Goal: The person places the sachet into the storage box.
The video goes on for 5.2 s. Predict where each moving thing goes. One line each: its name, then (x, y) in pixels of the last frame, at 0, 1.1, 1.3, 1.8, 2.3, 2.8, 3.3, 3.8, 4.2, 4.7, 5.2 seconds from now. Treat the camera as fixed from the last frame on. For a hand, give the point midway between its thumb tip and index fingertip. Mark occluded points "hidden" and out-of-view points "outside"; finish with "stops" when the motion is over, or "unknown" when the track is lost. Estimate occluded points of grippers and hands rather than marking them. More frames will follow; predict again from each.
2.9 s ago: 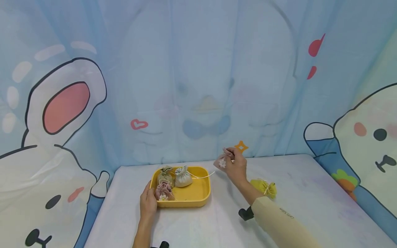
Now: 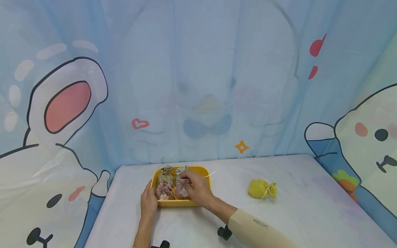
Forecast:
right hand: (193, 179) (196, 181) (200, 178) (206, 174) (216, 171) (227, 169) (243, 169) (261, 170) (270, 173) (270, 175) (268, 176)

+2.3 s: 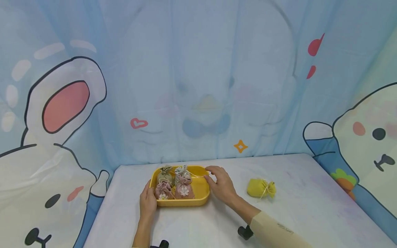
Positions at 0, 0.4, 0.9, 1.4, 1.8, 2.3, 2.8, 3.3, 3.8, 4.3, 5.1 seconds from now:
yellow drawstring sachet: (261, 188) (261, 188) (261, 188) (261, 188) (261, 188) (255, 188) (254, 188) (247, 184) (245, 182) (233, 177) (215, 172)
right hand: (215, 171) (226, 169) (242, 168) (260, 170) (269, 172) (269, 174) (266, 176) (261, 172) (255, 170) (243, 164) (225, 159)

